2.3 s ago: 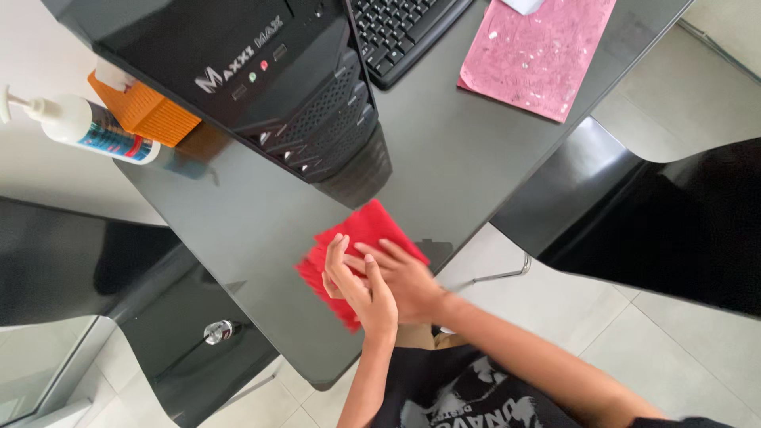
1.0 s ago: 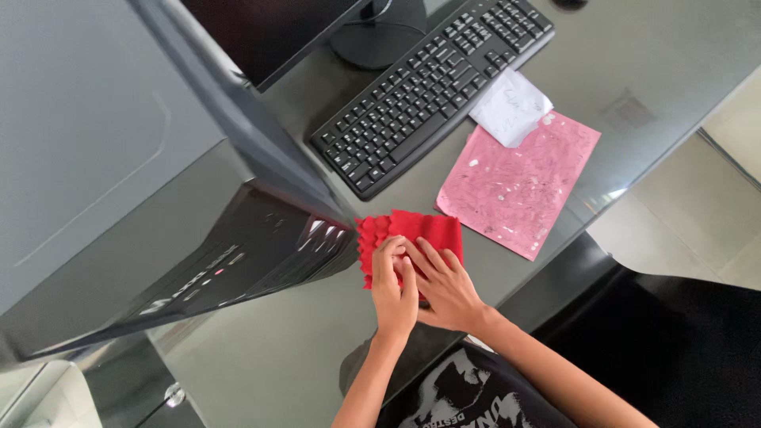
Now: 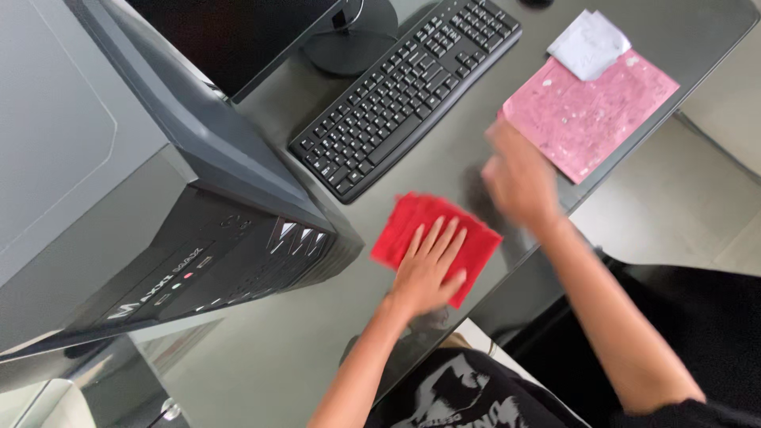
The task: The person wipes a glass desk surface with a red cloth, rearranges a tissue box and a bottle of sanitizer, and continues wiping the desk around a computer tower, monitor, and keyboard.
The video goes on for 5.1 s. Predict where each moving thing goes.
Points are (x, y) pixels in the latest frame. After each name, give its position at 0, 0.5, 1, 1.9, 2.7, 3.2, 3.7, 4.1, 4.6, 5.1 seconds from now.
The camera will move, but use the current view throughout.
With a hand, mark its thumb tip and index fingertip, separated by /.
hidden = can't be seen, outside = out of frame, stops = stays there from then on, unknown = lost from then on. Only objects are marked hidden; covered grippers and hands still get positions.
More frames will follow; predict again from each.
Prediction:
red cloth: (436, 246) (472, 160) (403, 262) (361, 323) (361, 323) (361, 323) (361, 323) (361, 323) (418, 339) (496, 223)
black chair: (589, 297) (589, 297) (589, 297) (537, 301) (529, 334) outside outside outside stops
left hand: (461, 274)/(460, 231) (357, 263)/(360, 246) (399, 262)/(398, 243) outside/(556, 408) outside outside outside outside (379, 374)/(377, 351) (378, 306)/(373, 286)
right hand: (495, 167)/(497, 134) (437, 174)/(449, 136) (404, 293)/(393, 248) (641, 425)/(709, 401) outside outside outside outside (403, 357)/(401, 314) (471, 248)/(464, 211)

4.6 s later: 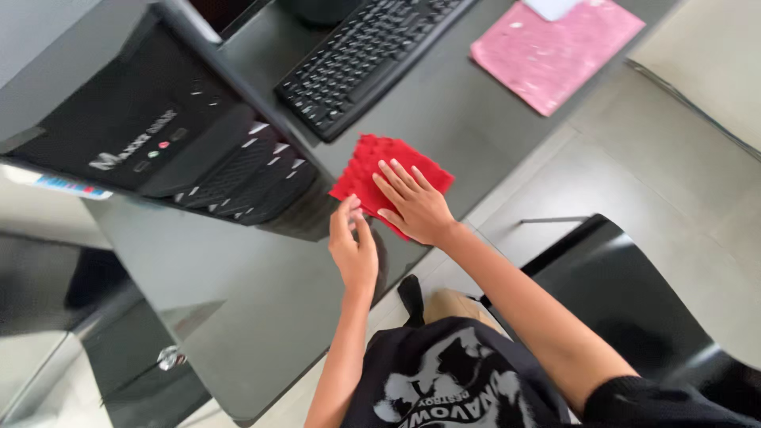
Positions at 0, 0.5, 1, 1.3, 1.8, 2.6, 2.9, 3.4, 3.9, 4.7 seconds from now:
red cloth: (390, 182) (453, 78) (409, 107) (472, 37) (450, 133) (506, 67) (426, 90) (451, 129) (446, 112) (446, 112)
pink folder: (556, 45) (556, 45) (556, 45) (556, 45) (556, 45) (556, 45) (556, 45) (556, 45) (559, 40) outside
folded white paper: (552, 6) (552, 6) (552, 6) (552, 6) (552, 6) (552, 6) (552, 6) (552, 6) (554, 13) outside
left hand: (357, 215)/(354, 196) (355, 166)/(349, 149) (392, 118)/(383, 102) (402, 135)/(393, 118) (408, 132)/(402, 115) (400, 173)/(379, 154) (416, 167)/(400, 147) (489, 124)/(443, 111) (538, 34)/(502, 40) outside
right hand: (380, 212)/(376, 173) (435, 116)/(427, 85) (412, 153)/(398, 128) (457, 80)/(445, 53) (455, 189)/(432, 171) (495, 108)/(479, 84) (410, 134)/(398, 103) (533, 54)/(535, 22) (569, 26)/outside outside

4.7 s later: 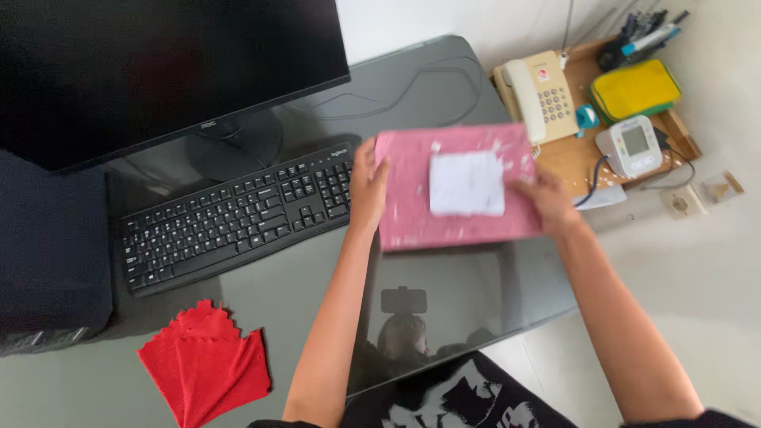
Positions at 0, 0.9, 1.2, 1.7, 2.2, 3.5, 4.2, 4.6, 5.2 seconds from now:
red cloth: (206, 363) (218, 355) (235, 345) (224, 350) (220, 358) (270, 323) (418, 232) (241, 313) (399, 263)
pink folder: (458, 187) (420, 106) stops
folded white paper: (466, 183) (417, 92) stops
left hand: (388, 162)/(378, 144) (212, 331)/(195, 320) (282, 325)/(236, 312) (241, 361)/(212, 357) (179, 349)/(180, 346) (187, 371)/(174, 355) (254, 370)/(242, 350) (255, 366)/(242, 348) (257, 371)/(246, 353)
right hand: (510, 182)/(509, 167) (403, 157)/(416, 121) (372, 217)/(373, 183) (262, 361)/(249, 331) (243, 335)/(242, 325) (273, 345)/(262, 309) (384, 241)/(388, 214) (226, 351)/(209, 320) (376, 275)/(375, 241)

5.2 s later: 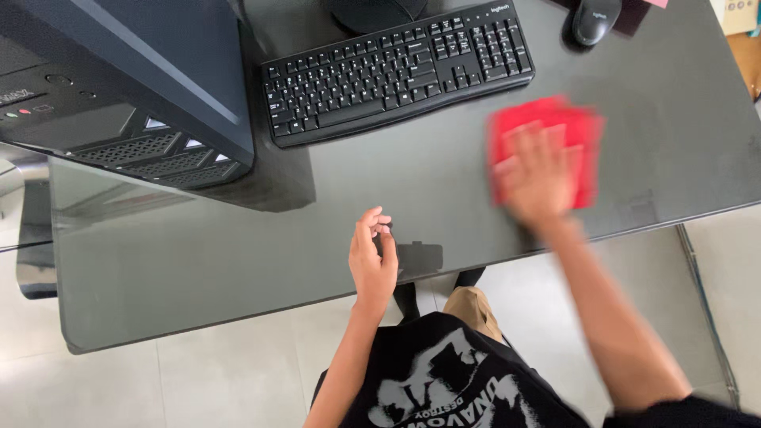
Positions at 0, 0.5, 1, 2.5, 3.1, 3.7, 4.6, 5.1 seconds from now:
red cloth: (545, 155) (541, 201) (431, 217) (691, 87) (701, 106) outside (539, 220) (451, 247)
left hand: (385, 232)/(380, 209) (391, 251)/(374, 233) (403, 250)/(381, 231) (545, 204)/(533, 180) (526, 206)/(514, 184) (320, 281)/(296, 294) (312, 283)/(329, 262) (315, 290)/(337, 275)
right hand: (507, 168)/(515, 130) (513, 223)/(507, 188) (409, 251)/(398, 218) (641, 92)/(660, 56) (653, 111)/(670, 77) (713, 187)/(748, 151) (533, 260)/(506, 229) (444, 290)/(416, 266)

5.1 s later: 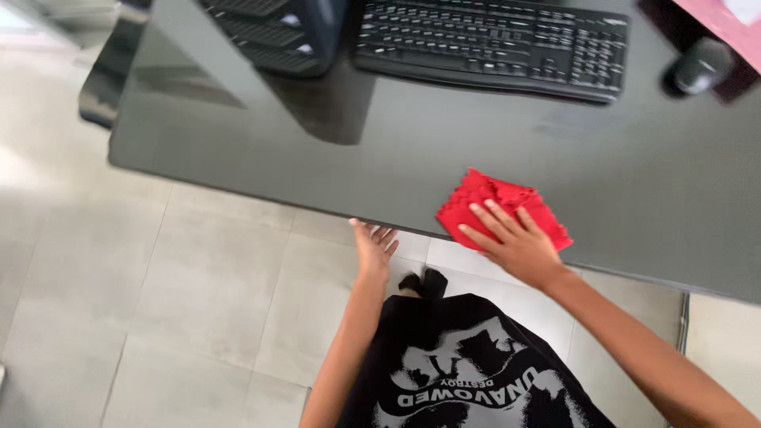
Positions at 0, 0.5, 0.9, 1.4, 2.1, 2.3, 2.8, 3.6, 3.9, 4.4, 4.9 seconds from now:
red cloth: (502, 216) (371, 189) (270, 175) (189, 176) (422, 187) (560, 196) (510, 208) (745, 249) outside (565, 185) (650, 63)
left hand: (349, 224)/(369, 220) (297, 238)/(312, 232) (242, 239)/(259, 231) (201, 247)/(219, 238) (339, 175)/(308, 153) (401, 182)/(376, 151) (497, 193)/(479, 155) (617, 187)/(609, 146) (573, 173)/(559, 136) (566, 156)/(563, 124) (398, 117)/(392, 98)
right hand: (479, 256)/(462, 224) (361, 228)/(335, 199) (269, 213)/(237, 180) (196, 203)/(154, 183) (415, 215)/(390, 185) (529, 236)/(530, 181) (497, 249)/(475, 205) outside/(740, 242) outside (585, 173)/(559, 165) (609, 99)/(624, 65)

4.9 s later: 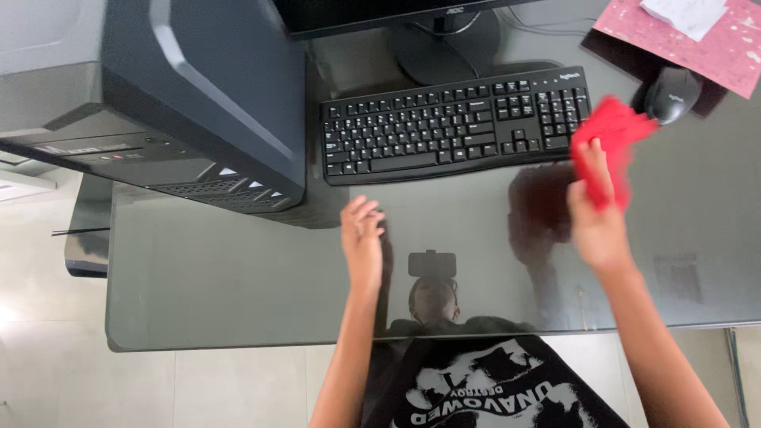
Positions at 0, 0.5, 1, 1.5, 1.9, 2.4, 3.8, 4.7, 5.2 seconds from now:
red cloth: (609, 149) (609, 180) (621, 139) (621, 166) (616, 169) (667, 193) (529, 125) (605, 121) (382, 168)
black keyboard: (457, 126) (456, 119) (454, 132) (451, 167) (445, 167) (459, 178) (449, 120) (447, 122) (446, 113)
left hand: (374, 217)/(365, 197) (344, 154)/(314, 143) (338, 139)/(319, 151) (338, 193)/(317, 199) (341, 201)/(311, 202) (471, 221)/(444, 152) (477, 118)/(489, 88) (491, 116)/(492, 97) (480, 116)/(489, 91)
right hand: (576, 186)/(584, 150) (570, 185)/(582, 159) (612, 99)/(598, 109) (604, 133)/(592, 143) (594, 144)/(601, 145) (679, 186)/(663, 189) (488, 150)/(485, 129) (557, 151)/(567, 111) (371, 193)/(355, 165)

